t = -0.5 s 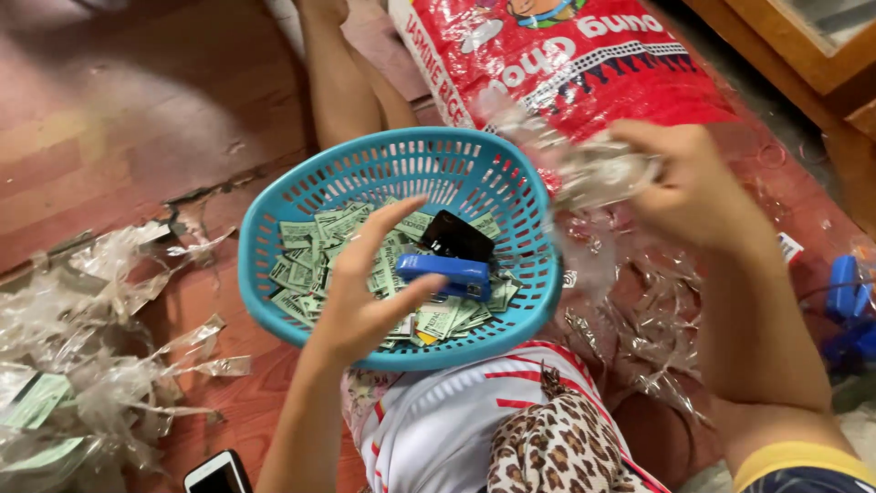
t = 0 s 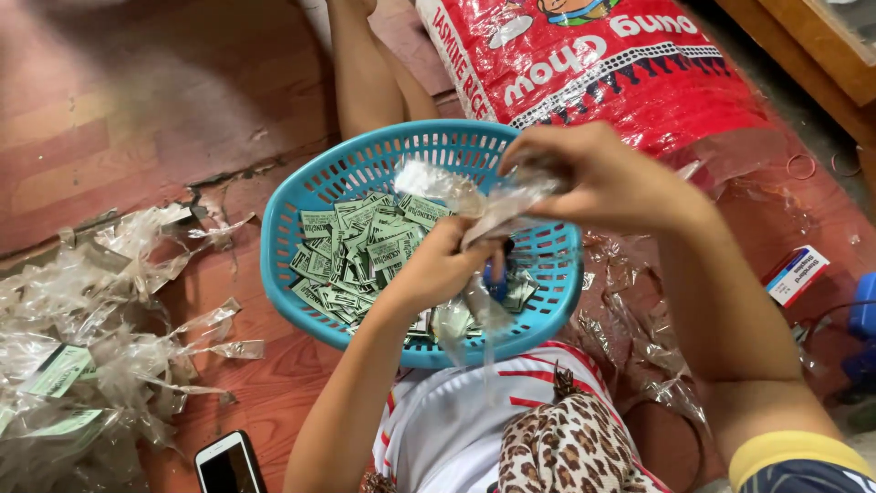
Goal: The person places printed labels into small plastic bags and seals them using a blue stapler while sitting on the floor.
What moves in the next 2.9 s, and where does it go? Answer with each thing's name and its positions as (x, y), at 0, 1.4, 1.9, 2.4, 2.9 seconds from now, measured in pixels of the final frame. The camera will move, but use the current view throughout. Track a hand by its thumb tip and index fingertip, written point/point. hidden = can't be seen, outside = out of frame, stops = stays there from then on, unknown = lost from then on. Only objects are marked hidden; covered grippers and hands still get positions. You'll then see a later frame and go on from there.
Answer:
bunch of small clear plastic bags: (517, 199) (712, 141) (721, 316) stops
left hand: (493, 245)/(496, 250) (482, 256)/(489, 269) (504, 301)/(492, 286) (492, 274)/(496, 280) (486, 264)/(491, 286)
right hand: (531, 208)/(508, 173) (742, 103)/(712, 137) (518, 281)/(500, 221) (539, 231)/(528, 219) (502, 251)/(473, 219)

